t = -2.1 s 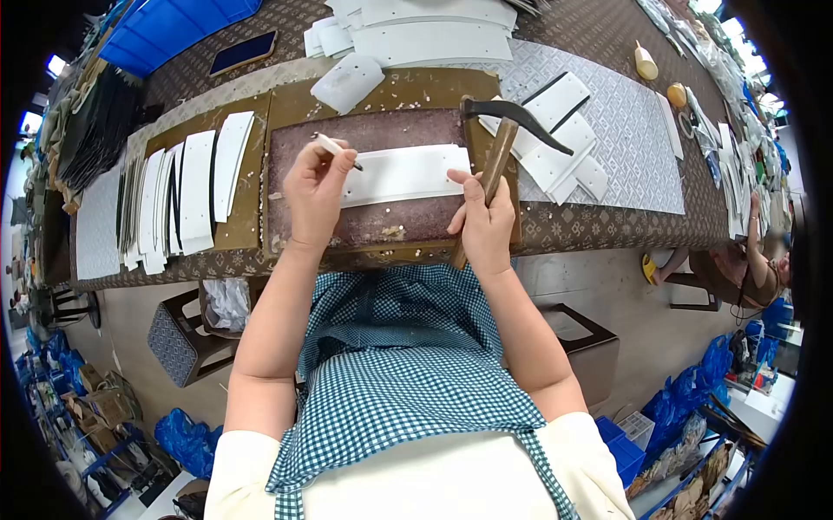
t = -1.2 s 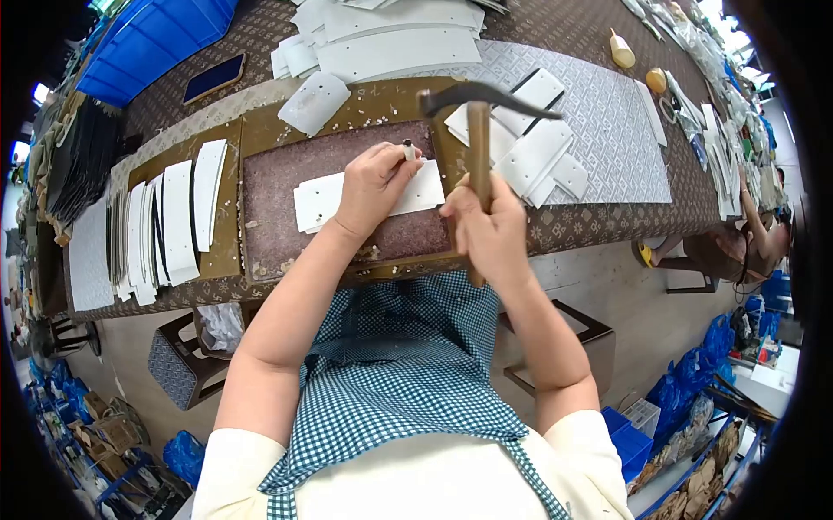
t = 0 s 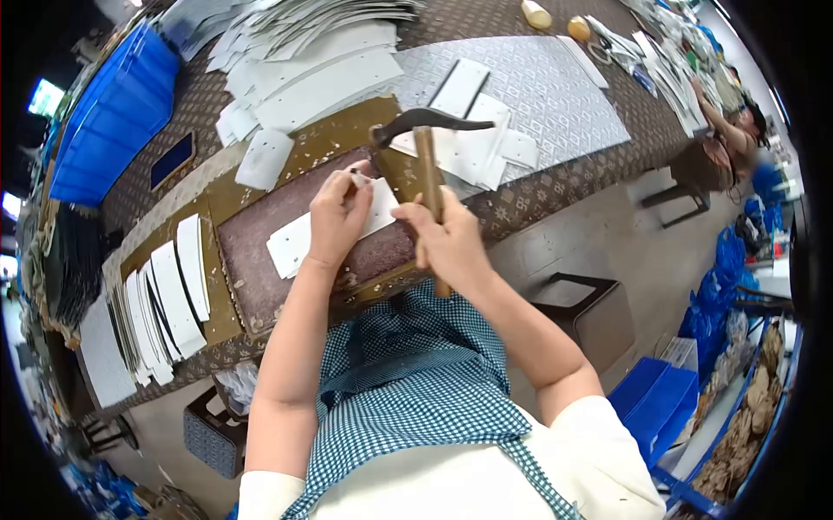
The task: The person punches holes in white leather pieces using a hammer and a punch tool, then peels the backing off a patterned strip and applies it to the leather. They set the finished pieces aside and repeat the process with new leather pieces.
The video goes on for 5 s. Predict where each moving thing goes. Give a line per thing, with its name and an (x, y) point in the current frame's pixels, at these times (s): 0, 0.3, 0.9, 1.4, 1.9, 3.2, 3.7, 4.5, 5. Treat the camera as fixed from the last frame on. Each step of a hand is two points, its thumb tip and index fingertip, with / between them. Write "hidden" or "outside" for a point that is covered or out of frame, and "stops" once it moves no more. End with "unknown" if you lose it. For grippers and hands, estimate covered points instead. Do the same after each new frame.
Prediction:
hammer with wooden handle: (428, 172) (396, 177) (417, 175) (418, 178) (416, 179) (435, 158) (407, 170) (410, 172) (458, 173)
white-wrapped metal hole punch: (357, 178) (351, 182) (339, 201) (357, 203) (367, 200) (372, 193) (318, 190) (230, 215) (250, 275)
stack of white leather strips with patterned back: (331, 229) (345, 225) (352, 225) (338, 227) (331, 231) (319, 236) (333, 227) (257, 177) (267, 229)
left hand: (364, 187)/(364, 179) (362, 184)/(360, 182) (353, 202)/(351, 193) (370, 208)/(367, 200) (377, 209)/(373, 207) (376, 208)/(370, 204) (335, 188)/(339, 186) (236, 209)/(232, 197) (256, 273)/(251, 258)
right hand: (411, 208)/(416, 211) (388, 211)/(397, 210) (402, 208)/(399, 212) (399, 207)/(398, 212) (401, 214)/(402, 215) (426, 188)/(426, 201) (393, 202)/(396, 209) (394, 203)/(398, 212) (442, 201)/(441, 209)

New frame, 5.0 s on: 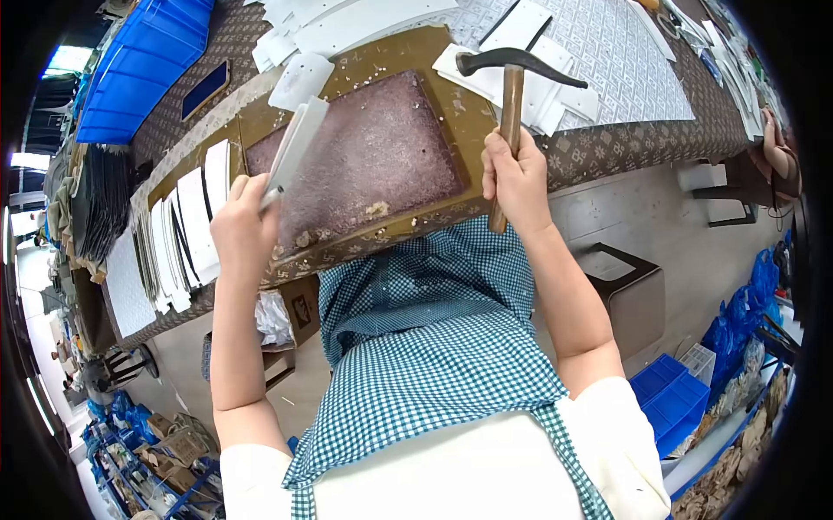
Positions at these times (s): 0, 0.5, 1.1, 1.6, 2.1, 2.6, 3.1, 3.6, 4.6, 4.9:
hammer with wooden handle: (512, 107) (582, 124) (593, 160) (589, 257) (513, 248) (541, 254) (571, 264) (555, 257) (469, 183) (408, 165)
white-wrapped metal hole punch: (271, 198) (362, 238) (398, 308) (345, 231) (370, 229) (432, 152) (420, 136) (482, 73) (339, 173) hidden
stack of white leather strips with patterned back: (294, 149) (395, 194) (433, 283) (383, 196) (405, 207) (468, 151) (462, 131) (537, 64) (357, 161) (302, 203)
left hand: (277, 196)/(273, 179) (363, 238)/(362, 221) (398, 307)/(401, 296) (362, 229)/(355, 226) (389, 228)/(389, 224) (452, 158)/(451, 161) (447, 135)/(446, 138) (513, 76)/(515, 80) (333, 171)/(368, 184) (298, 217)/(329, 238)
right hand: (491, 134)/(490, 144) (554, 145)/(549, 148) (565, 174)/(558, 181) (566, 263)/(559, 269) (492, 258)/(490, 268) (523, 262)/(518, 271) (551, 277)/(546, 279) (535, 281)/(529, 278) (472, 211)/(460, 224) (413, 189)/(427, 193)

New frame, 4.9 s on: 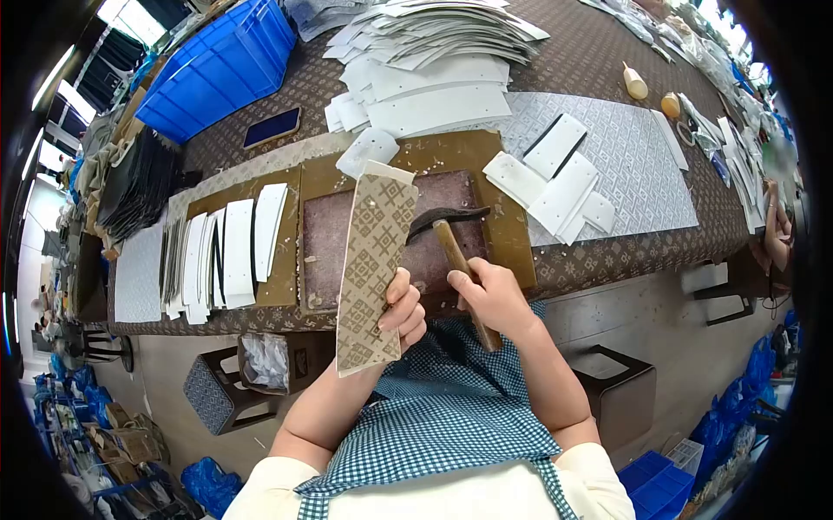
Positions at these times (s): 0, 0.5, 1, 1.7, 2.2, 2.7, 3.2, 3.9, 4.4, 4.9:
hammer with wooden handle: (454, 255) (441, 242) stops
white-wrapped metal hole punch: hidden hidden hidden (390, 288) (415, 295) (423, 301) (410, 288) (411, 285) (418, 290) (420, 286)
stack of white leather strips with patterned back: (374, 266) (410, 294) (423, 303) (435, 323) (441, 281) (450, 285) (444, 296) (440, 303) (435, 306) (432, 311)
left hand: (368, 277)/(388, 301) (392, 288)/(408, 323) (412, 295)/(416, 331) (402, 281)/(425, 284) (434, 288)/(434, 269) (444, 297)/(446, 267) (432, 285)/(429, 273) (429, 282)/(427, 272) (431, 293)/(429, 273) (430, 293)/(432, 273)
right hand: (453, 276)/(462, 281) (441, 254)/(450, 237) (458, 252)/(466, 248) (462, 273)/(463, 253) (466, 274)/(485, 274) (462, 278)/(460, 280) (453, 285)/(455, 280) (447, 280)/(447, 267) (447, 286)/(447, 272) (456, 278)/(462, 272)

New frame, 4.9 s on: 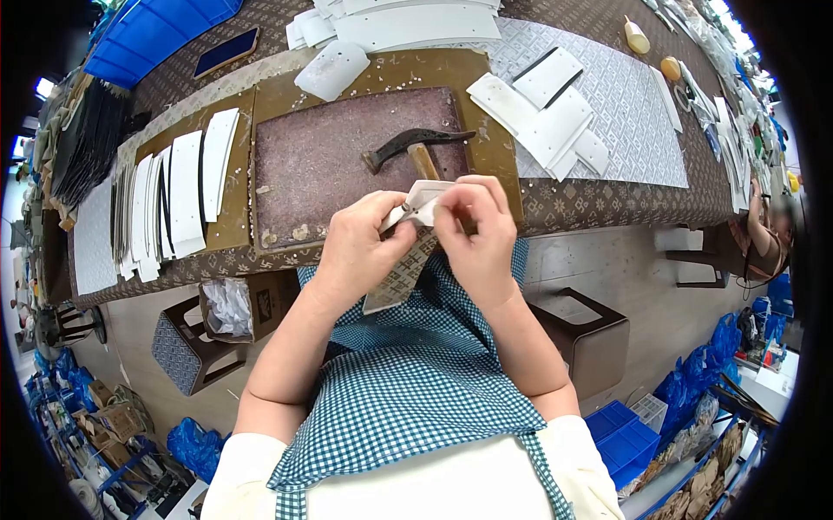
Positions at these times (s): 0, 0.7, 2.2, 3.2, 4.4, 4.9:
white-wrapped metal hole punch: (394, 217) (350, 209) (293, 210) (307, 207) stops
stack of white leather strips with patterned back: (409, 247) (417, 245) (568, 89) (570, 87) (575, 90) (576, 85)
left hand: (406, 225)/(408, 201) (376, 211)/(386, 185) (308, 196)/(323, 190) (328, 194)/(337, 193) stops
right hand: (439, 208)/(447, 201) (440, 280)/(439, 262) (555, 113)/(553, 96) (573, 112)/(598, 96) (579, 106)/(589, 88) (590, 105)/(589, 92)

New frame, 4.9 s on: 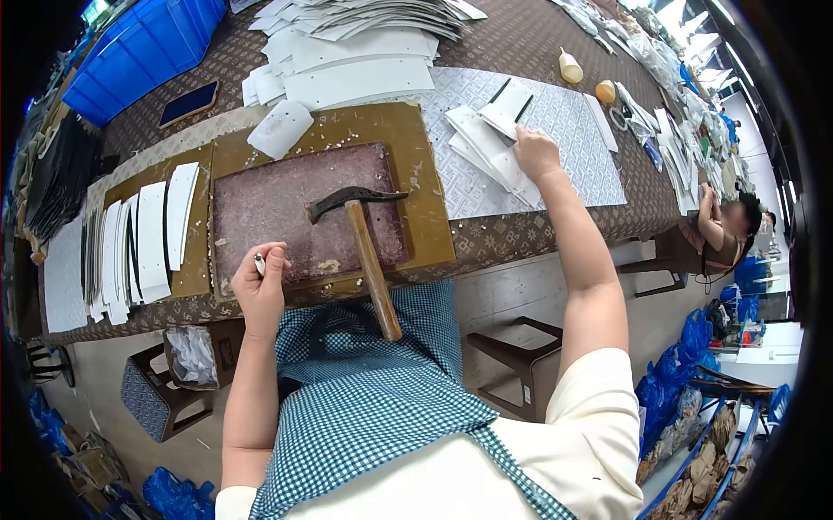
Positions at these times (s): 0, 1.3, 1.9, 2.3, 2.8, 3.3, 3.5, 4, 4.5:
stack of white leather strips with patterned back: (505, 125) (507, 196) (489, 216) (486, 225) (490, 217) (578, 143) (577, 161) (601, 145) (606, 245)
right hand: (518, 143)/(518, 130) (533, 209)/(521, 194) (518, 224)/(503, 215) (516, 237)/(503, 223) (527, 222)/(512, 211) (599, 160)/(593, 148) (600, 175)/(591, 166) (620, 159)/(615, 149) (626, 249)/(618, 243)

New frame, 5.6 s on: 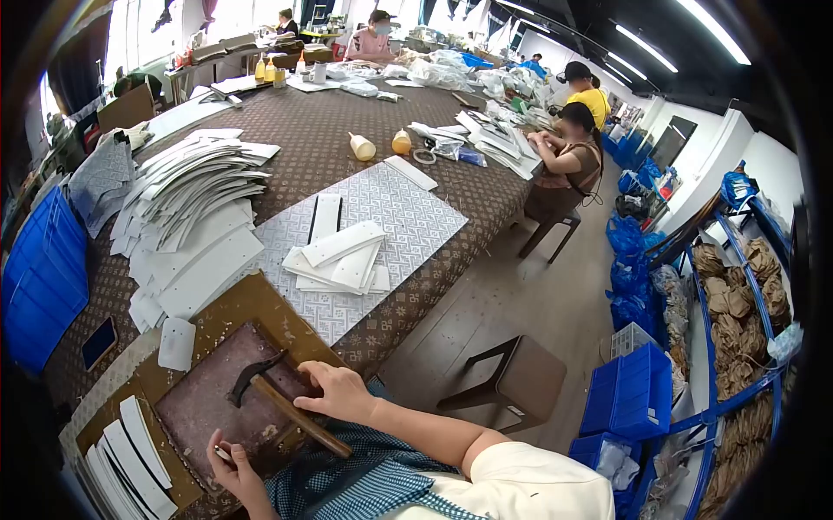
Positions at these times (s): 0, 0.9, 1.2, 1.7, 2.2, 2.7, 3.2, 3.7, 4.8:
hammer with wooden handle: (282, 403) (276, 395) (274, 394) (276, 386) (265, 388) (263, 379) stops
white-wrapped metal hole punch: (224, 455) (197, 458) (203, 456) stops
left hand: (229, 442)/(221, 433) (198, 447)/(199, 440) (204, 444)/(203, 437) (206, 441)/(207, 437) stops
right hand: (300, 401)/(304, 370) (279, 411)/(288, 378) (279, 409)/(286, 380) (279, 399)/(284, 383) (261, 401)/(263, 394) (258, 394)/(260, 382) stops

